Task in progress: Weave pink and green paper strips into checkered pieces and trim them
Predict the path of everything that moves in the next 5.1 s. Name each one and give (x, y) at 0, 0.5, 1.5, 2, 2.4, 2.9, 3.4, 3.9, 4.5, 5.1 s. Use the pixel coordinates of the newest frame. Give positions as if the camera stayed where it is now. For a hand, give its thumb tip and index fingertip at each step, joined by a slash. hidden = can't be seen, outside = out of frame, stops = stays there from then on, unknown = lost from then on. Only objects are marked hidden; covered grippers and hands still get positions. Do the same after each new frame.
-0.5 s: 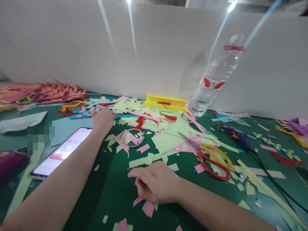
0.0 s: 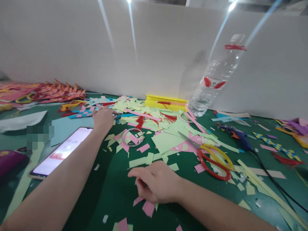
thin pale thread: hidden hidden hidden hidden hidden hidden hidden hidden (169, 143) (157, 155)
right hand: (138, 183)/(127, 174) (137, 183)/(127, 175) (145, 207)/(158, 205) (170, 177)/(176, 190) (168, 175)/(173, 187) (167, 176)/(173, 189) (166, 176)/(173, 189) (167, 176)/(174, 189) (174, 164)/(172, 168) (158, 161)/(155, 155)

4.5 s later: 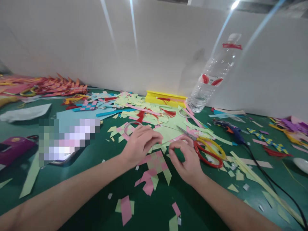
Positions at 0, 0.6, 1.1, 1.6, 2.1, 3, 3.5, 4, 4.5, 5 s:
thin roll of tape: (133, 129) (133, 129) (133, 129) (133, 129) (133, 129) (133, 129) (133, 129) (134, 129) (149, 131) (151, 131)
thin pale thread: (167, 132) (157, 142) (158, 145) (160, 144) (159, 143) (160, 144) (170, 139) (169, 139) (168, 139) (159, 145)
left hand: (159, 136)/(160, 140) (154, 142)/(156, 146) (158, 145)/(157, 150) (159, 146)/(159, 152) (158, 146)/(159, 150) (158, 149)/(158, 152) (133, 124)/(133, 127) (145, 137)/(143, 137) (145, 137)/(145, 138) (156, 147)/(158, 149)
right hand: (172, 150)/(170, 153) (158, 147)/(155, 142) (160, 147)/(158, 148) (161, 148)/(160, 149) (160, 147)/(158, 146) (162, 147)/(160, 149) (175, 136)/(172, 136) (174, 137)/(171, 137) (173, 138)/(170, 139) (163, 148)/(158, 144)

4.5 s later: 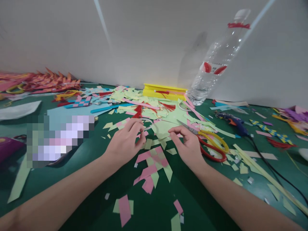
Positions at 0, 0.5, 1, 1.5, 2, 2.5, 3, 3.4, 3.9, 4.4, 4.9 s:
thin pale thread: (167, 134) (157, 140) (159, 142) stops
small pink and green woven paper piece: (120, 126) (120, 126) (120, 126) (130, 124) (129, 121) (126, 122) (122, 122) stops
left hand: (143, 133)/(142, 134) (154, 143)/(157, 145) (156, 147)/(160, 152) (127, 123)/(130, 119) (125, 122)/(130, 113) (124, 113)/(128, 106) (162, 159)/(156, 167) (156, 142)/(155, 142) (158, 143)/(159, 152) (159, 145)/(158, 152) (159, 146)/(160, 150)
right hand: (173, 133)/(170, 134) (162, 144)/(156, 140) (162, 145)/(160, 146) (165, 143)/(164, 147) (165, 143)/(164, 146) (164, 144)/(163, 146) (163, 143)/(162, 146) (160, 145)/(159, 147) (161, 146)/(160, 147) (161, 147)/(157, 147) (162, 147)/(160, 148)

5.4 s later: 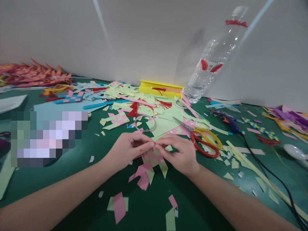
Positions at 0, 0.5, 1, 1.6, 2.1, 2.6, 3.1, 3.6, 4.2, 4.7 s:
left hand: (154, 144)/(155, 148) (154, 143)/(152, 152) stops

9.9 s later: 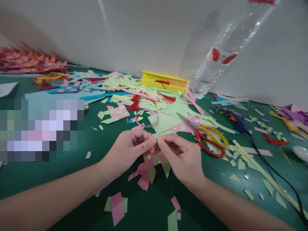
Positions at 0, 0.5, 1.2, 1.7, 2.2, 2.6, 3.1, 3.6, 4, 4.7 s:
left hand: (158, 139)/(155, 150) (159, 139)/(155, 150) (157, 137)/(155, 149) (158, 140)/(156, 147) (157, 138)/(157, 147) (153, 134)/(150, 143) (152, 132)/(148, 144) (155, 133)/(151, 143) (157, 136)/(154, 139) (159, 140)/(154, 137)
right hand: (159, 143)/(154, 144) (160, 142)/(156, 144) (160, 143)/(155, 142) (161, 142)/(156, 142) (160, 142)/(155, 141) (167, 140)/(160, 142) (169, 128)/(170, 133) (171, 127)/(169, 125) (162, 139)/(161, 138) (160, 143)/(158, 145)

